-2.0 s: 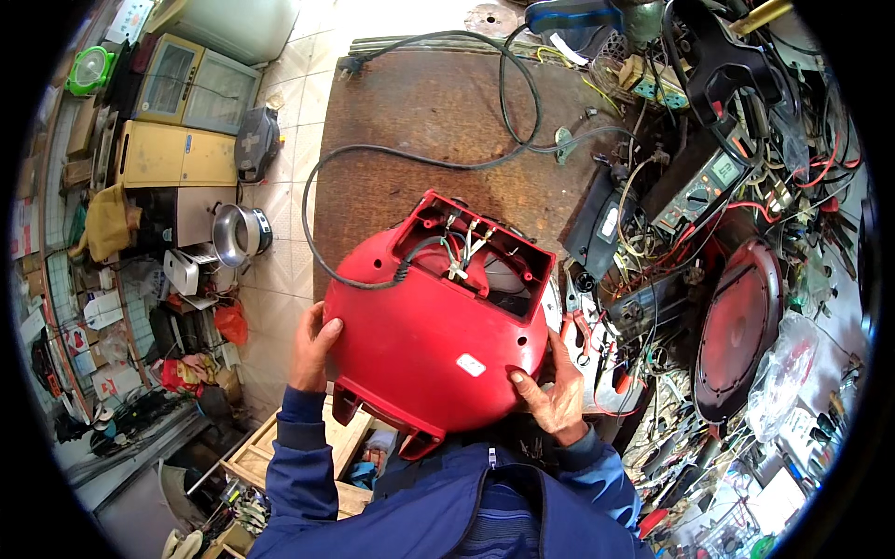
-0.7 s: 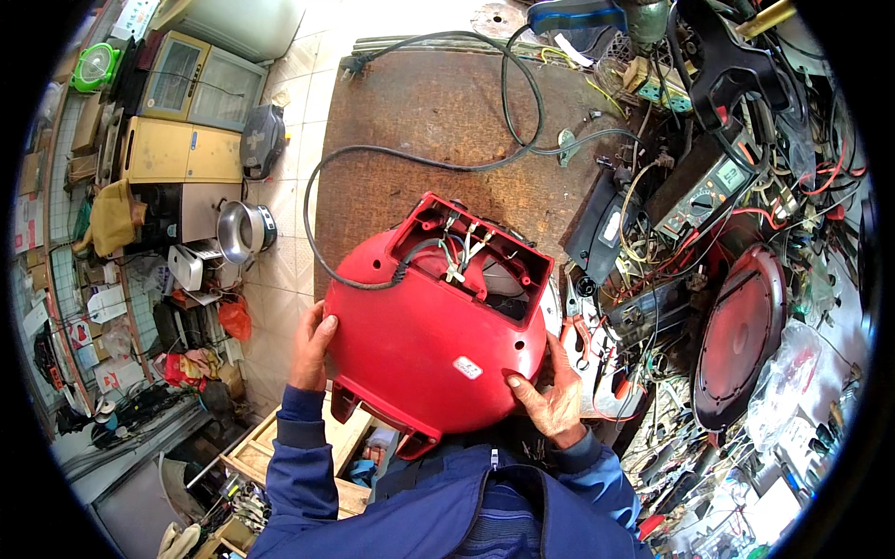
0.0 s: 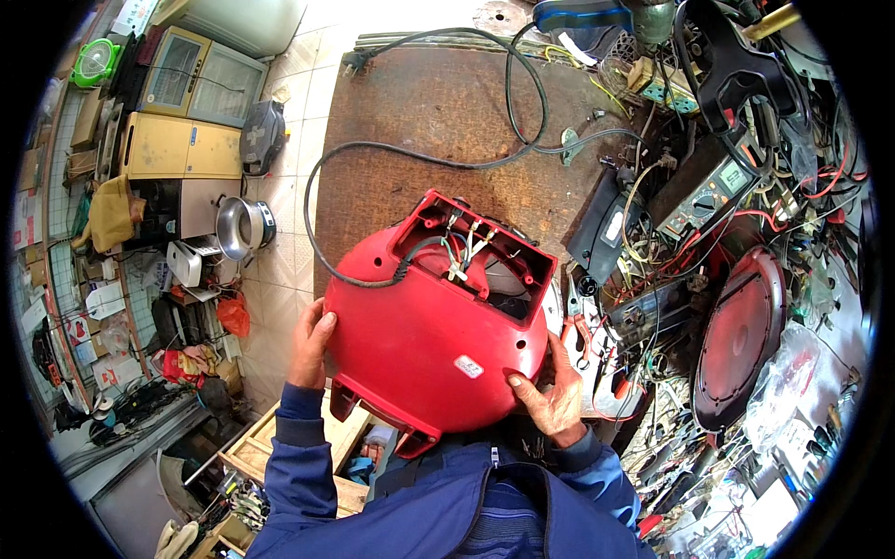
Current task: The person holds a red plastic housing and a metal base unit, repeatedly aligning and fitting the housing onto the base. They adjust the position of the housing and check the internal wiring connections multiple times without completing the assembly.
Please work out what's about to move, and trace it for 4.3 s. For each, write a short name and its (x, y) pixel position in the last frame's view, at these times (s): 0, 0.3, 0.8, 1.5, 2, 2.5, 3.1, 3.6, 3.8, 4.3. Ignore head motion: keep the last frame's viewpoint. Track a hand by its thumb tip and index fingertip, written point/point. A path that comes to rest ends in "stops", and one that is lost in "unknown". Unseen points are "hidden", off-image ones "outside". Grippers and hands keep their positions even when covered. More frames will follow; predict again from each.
right hand: (511, 380)/(545, 333) (510, 379)/(545, 332) (522, 372)/(558, 329) (529, 261)/(525, 244) (575, 195)/(575, 196) (595, 221)/(585, 219) (524, 363)/(563, 317) (524, 360)/(555, 324) stops

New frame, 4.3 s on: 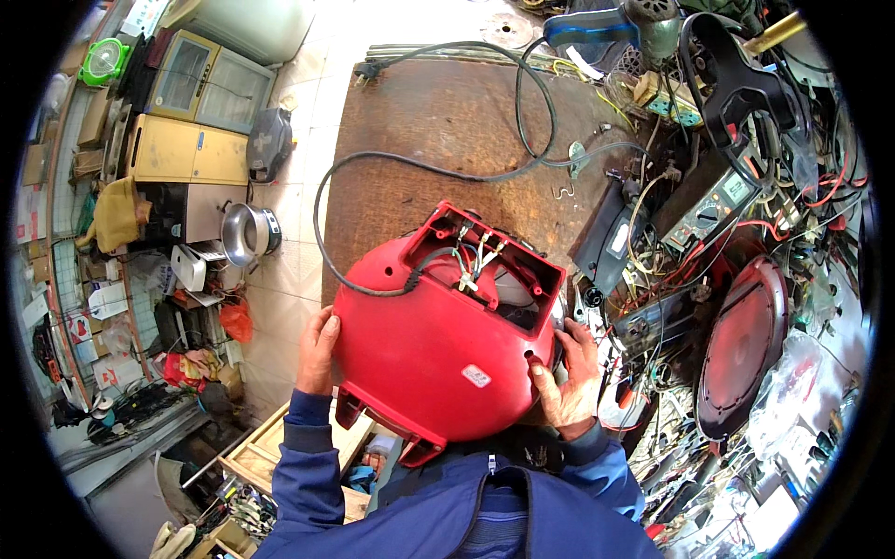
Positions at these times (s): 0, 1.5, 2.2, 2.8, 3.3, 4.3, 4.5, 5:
right hand: (529, 368)/(560, 335) (529, 367)/(559, 335) (529, 367)/(559, 336) (531, 368)/(559, 335) (532, 368)/(560, 335) (540, 375)/(569, 341) (553, 379)/(577, 350) (555, 378)/(565, 360)

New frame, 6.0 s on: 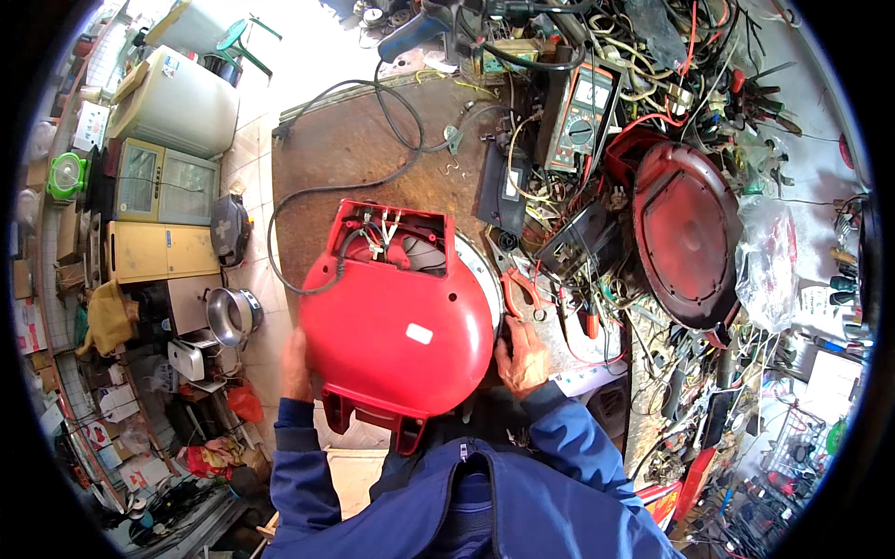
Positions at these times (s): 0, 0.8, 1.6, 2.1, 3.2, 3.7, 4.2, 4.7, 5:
red plastic housing: (396, 321) (388, 306) (402, 381) (396, 378) (350, 381) (347, 388) (349, 388) (347, 382) (348, 377)
round metal base unit: (420, 310) (420, 310) (445, 381) (415, 347) stops
left hand: (297, 332)/(312, 327) (293, 358)/(294, 334) (362, 413)/(331, 399) (353, 405)/(337, 405) (287, 439)/(250, 420) (286, 448)/(252, 429) stops
right hand: (504, 342)/(510, 317) (508, 349)/(513, 329) (475, 388)/(475, 387) (489, 360)/(478, 361) (510, 328)/(521, 320) (515, 307)/(515, 297) (515, 305)/(512, 295) (430, 388)/(408, 390) (407, 394)/(394, 394)

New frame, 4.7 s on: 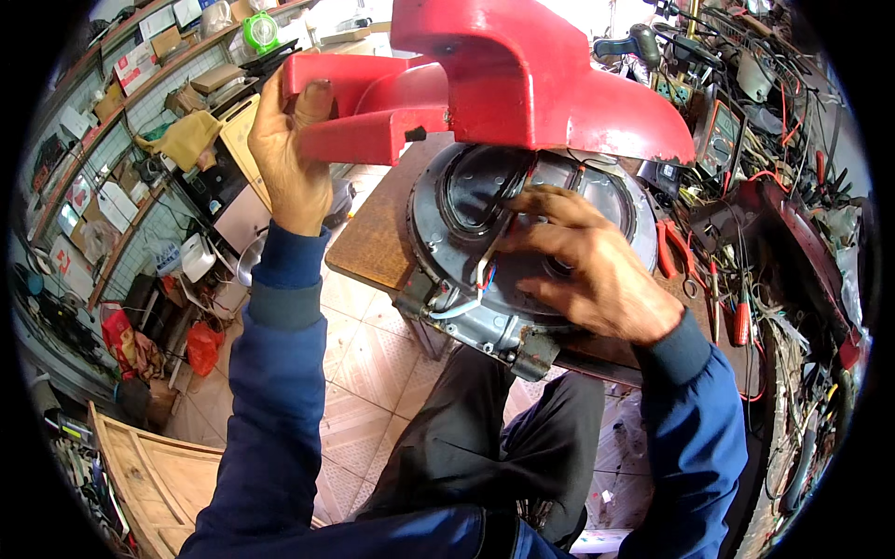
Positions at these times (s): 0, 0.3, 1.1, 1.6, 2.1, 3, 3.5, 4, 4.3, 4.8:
red plastic housing: (496, 87) (495, 95) (493, 108) (492, 119) (490, 119) (489, 125) (490, 128) (492, 129) (486, 135) (483, 133)
red, blue and white wires: (491, 259) (476, 278) (471, 277) (465, 268) (468, 282) (472, 287) (473, 283) (476, 276) (471, 282) (484, 284)
left hand: (315, 86)/(317, 63) (305, 96)/(312, 66) (299, 109)/(305, 73) (304, 116)/(310, 79) (305, 114)/(309, 76) (304, 121)/(299, 83) (299, 117)/(300, 88) (301, 119)/(302, 89) (298, 121)/(299, 92) (303, 130)/(303, 93)
right hand: (537, 286)/(515, 247) (490, 287)/(474, 269) (494, 279)/(489, 266) (487, 265)/(495, 247) (496, 295)/(489, 284) (497, 301)/(500, 286) (488, 309)/(520, 290) (494, 304)/(519, 295) (488, 301)/(510, 296) (526, 288)/(514, 281)

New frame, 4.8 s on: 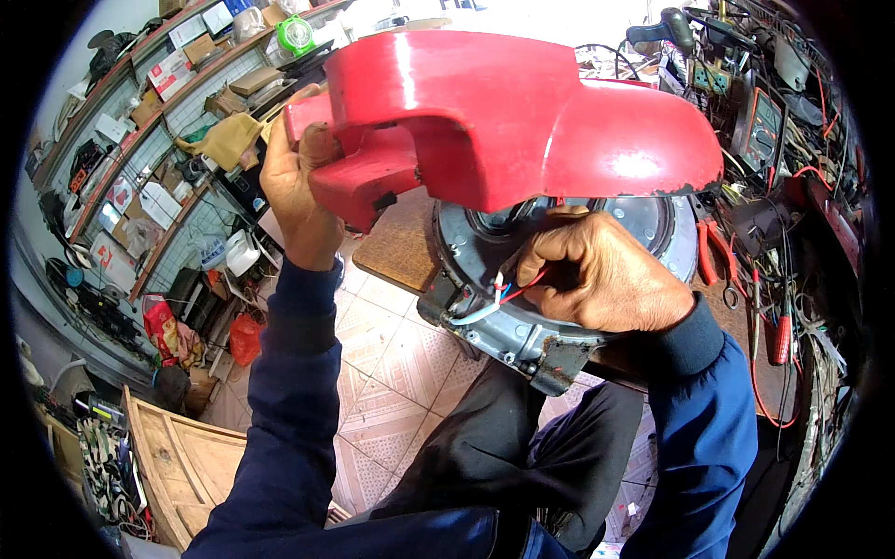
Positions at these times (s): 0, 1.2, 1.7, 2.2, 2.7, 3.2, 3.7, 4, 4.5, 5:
red plastic housing: (503, 126) (512, 70) (508, 52) (504, 50) (492, 62) (509, 105) (542, 182) (555, 192) (558, 208) (561, 217)
round metal base unit: (562, 261) (565, 238) (565, 233) (564, 235) (563, 237) (560, 248) (560, 248) hidden hidden hidden
red, blue and white wires: (510, 286) (532, 246) (532, 246) (532, 246) (532, 246) (532, 246) hidden hidden hidden hidden
left hand: (311, 133)/(317, 95) (324, 99)/(330, 65) (327, 88)/(325, 57) (313, 70)/(334, 50) (311, 82)/(330, 68) (315, 120)/(329, 93) (373, 252)/(349, 200) (390, 301)/(391, 239) (459, 153)/(455, 154) (451, 125)/(468, 135)
right hand: (552, 292)/(539, 285) (683, 156)/(686, 145) (678, 164)/(685, 154) (674, 168)/(683, 159) (679, 167)/(683, 158) (716, 135)/(676, 147) (708, 148)/(680, 149) (696, 156)/(679, 173) (694, 170)/(690, 192) (690, 170)/(693, 191)

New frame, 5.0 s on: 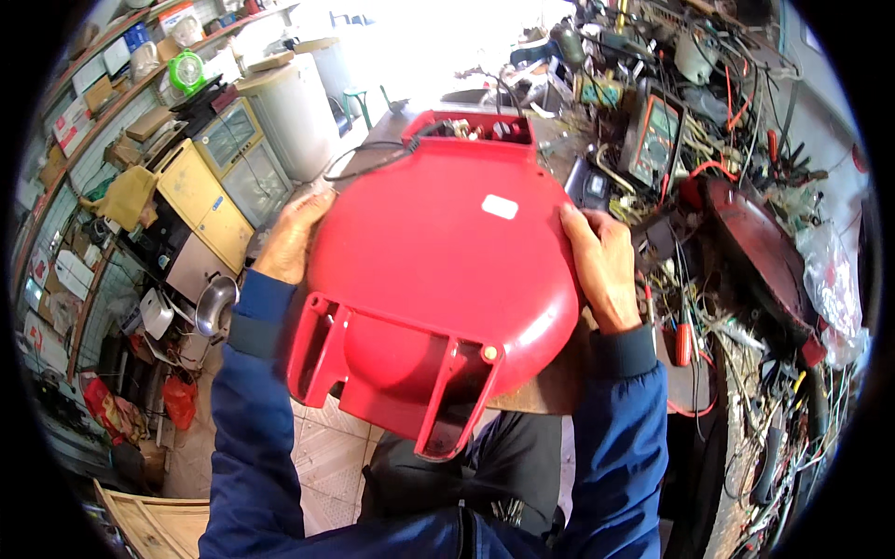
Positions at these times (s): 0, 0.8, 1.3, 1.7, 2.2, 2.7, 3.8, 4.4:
red plastic housing: (441, 273) (435, 283) (435, 284) (439, 273) (443, 258) (441, 255) (435, 290) (414, 282)
left hand: (325, 192)/(344, 197) (333, 201)/(345, 190) (336, 204)/(344, 194) (337, 214)/(338, 198) (338, 223)/(337, 200) (337, 225)/(336, 206) (345, 406)/(299, 366) (261, 326)/(228, 266)
right hand: (569, 209)/(576, 219) (580, 208)/(586, 230) (586, 205)/(583, 232) (579, 217)/(577, 221) (582, 229)/(594, 230) (573, 237)/(586, 231) (597, 197)/(580, 205) (617, 185)/(584, 191)

